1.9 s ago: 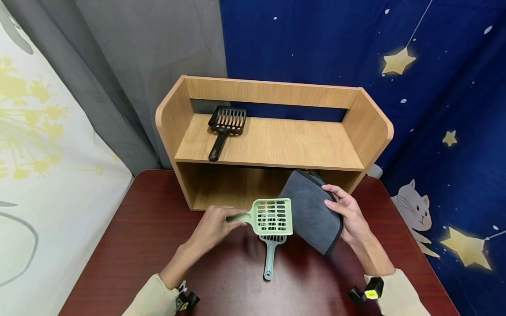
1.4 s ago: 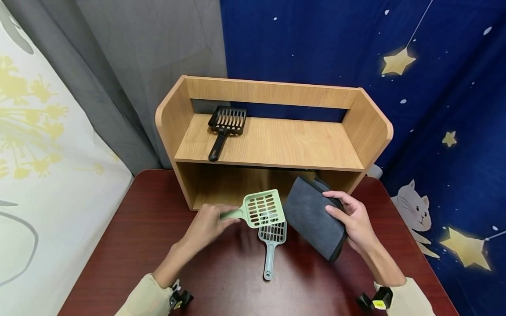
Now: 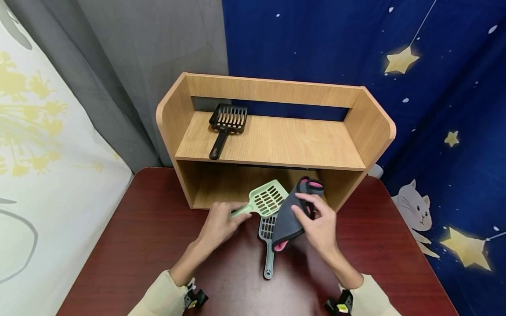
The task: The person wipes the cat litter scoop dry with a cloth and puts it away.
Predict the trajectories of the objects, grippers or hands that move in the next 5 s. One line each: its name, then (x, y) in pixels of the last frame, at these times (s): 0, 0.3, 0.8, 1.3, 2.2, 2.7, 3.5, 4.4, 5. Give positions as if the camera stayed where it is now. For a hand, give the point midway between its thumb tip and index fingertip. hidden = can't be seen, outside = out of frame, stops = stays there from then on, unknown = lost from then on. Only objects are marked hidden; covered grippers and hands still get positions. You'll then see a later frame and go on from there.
green litter scoop: (262, 202) (262, 206) (255, 213) (265, 215) (261, 210) (246, 196) (231, 185) (227, 179) (227, 179)
dark gray cloth: (293, 213) (301, 211) (284, 213) (293, 217) (305, 212) (321, 218) (343, 232) (342, 236) (341, 237)
left hand: (245, 211) (243, 214) (249, 216) (249, 219) (242, 217) (229, 207) (219, 197) (221, 192) (223, 189)
right hand: (289, 202) (295, 196) (260, 223) (279, 202) (305, 199) (324, 203) (348, 221) (348, 227) (345, 229)

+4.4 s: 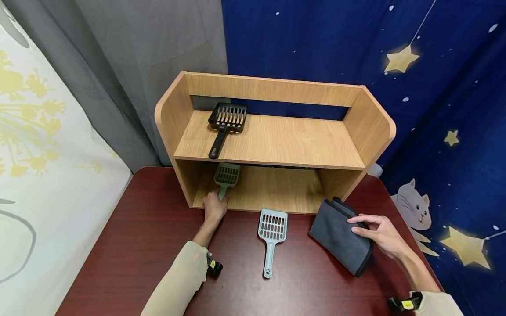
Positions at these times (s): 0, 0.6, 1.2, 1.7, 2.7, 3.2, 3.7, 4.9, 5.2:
dark gray cloth: (342, 235) (341, 237) (340, 238) (339, 237) (336, 227) (326, 217) (317, 209) (283, 208) (278, 207)
left hand: (220, 191) (222, 188) (247, 208) (261, 232) (261, 239) (256, 246) (252, 239) (255, 233) (255, 233)
right hand: (347, 227) (344, 229) (341, 229) (339, 227) (335, 214) (329, 206) (321, 200) (284, 207) (280, 208)

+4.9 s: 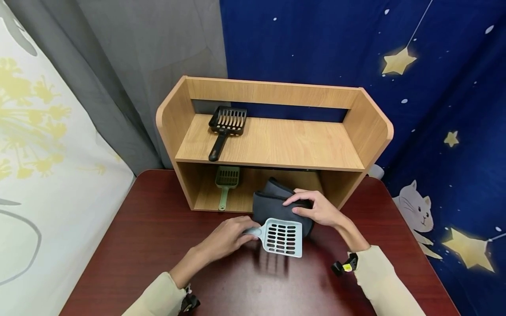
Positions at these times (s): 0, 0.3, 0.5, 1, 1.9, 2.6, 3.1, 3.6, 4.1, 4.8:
light blue litter scoop: (275, 236) (276, 235) (272, 234) (275, 237) (268, 233) (266, 219) (279, 223) (266, 225) (274, 227) (266, 219)
dark gray cloth: (282, 209) (277, 208) (280, 208) (283, 209) (303, 215) (303, 217) (279, 202) (301, 217) (287, 207) (302, 220)
left hand: (255, 234) (255, 234) (252, 234) (255, 235) (247, 232) (244, 222) (258, 223) (245, 224) (253, 223) (245, 218)
right hand: (284, 209) (280, 209) (285, 209) (285, 209) (305, 208) (305, 202) (285, 202) (301, 202) (290, 200) (302, 205)

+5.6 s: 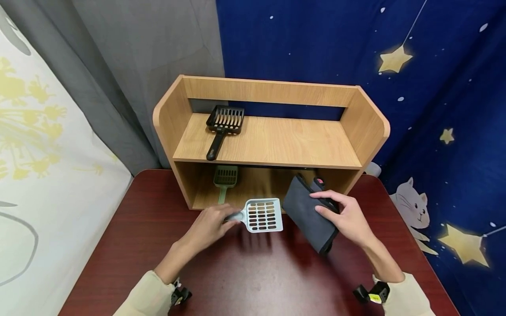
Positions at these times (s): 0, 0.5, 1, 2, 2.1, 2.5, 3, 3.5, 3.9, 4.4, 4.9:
light blue litter scoop: (256, 216) (266, 223) (263, 223) (261, 221) (262, 220) (266, 220) (263, 215) (260, 206) (265, 204) stops
dark gray cloth: (311, 213) (288, 220) (284, 218) (283, 216) (283, 217) (293, 218) (304, 217) (303, 221) (283, 226) (287, 221) (289, 220)
left hand: (236, 218) (253, 224) (255, 224) (256, 222) (255, 222) (250, 221) (244, 218) (242, 212) (250, 210) stops
right hand: (309, 202) (272, 213) (267, 217) (262, 215) (264, 216) (281, 212) (301, 206) (300, 213) (272, 226) (280, 219) (283, 217)

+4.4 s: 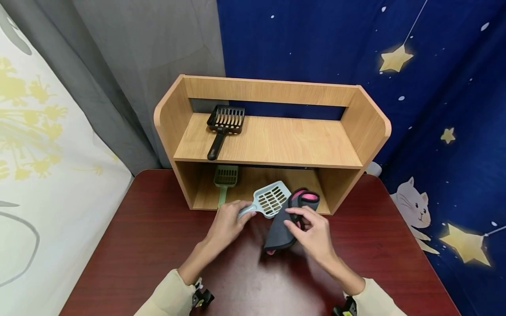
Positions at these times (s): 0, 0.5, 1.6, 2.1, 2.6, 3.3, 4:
light blue litter scoop: (266, 202) (268, 201) (266, 203) (256, 193) (256, 189) (258, 188) (257, 183)
dark gray cloth: (288, 220) (290, 220) (304, 220) (316, 242) (319, 257) (324, 249) (332, 244)
left hand: (249, 209) (252, 209) (247, 211) (240, 203) (244, 199) (248, 197) (252, 198)
right hand: (281, 218) (284, 217) (303, 215) (317, 235) (322, 247) (329, 235) (331, 230)

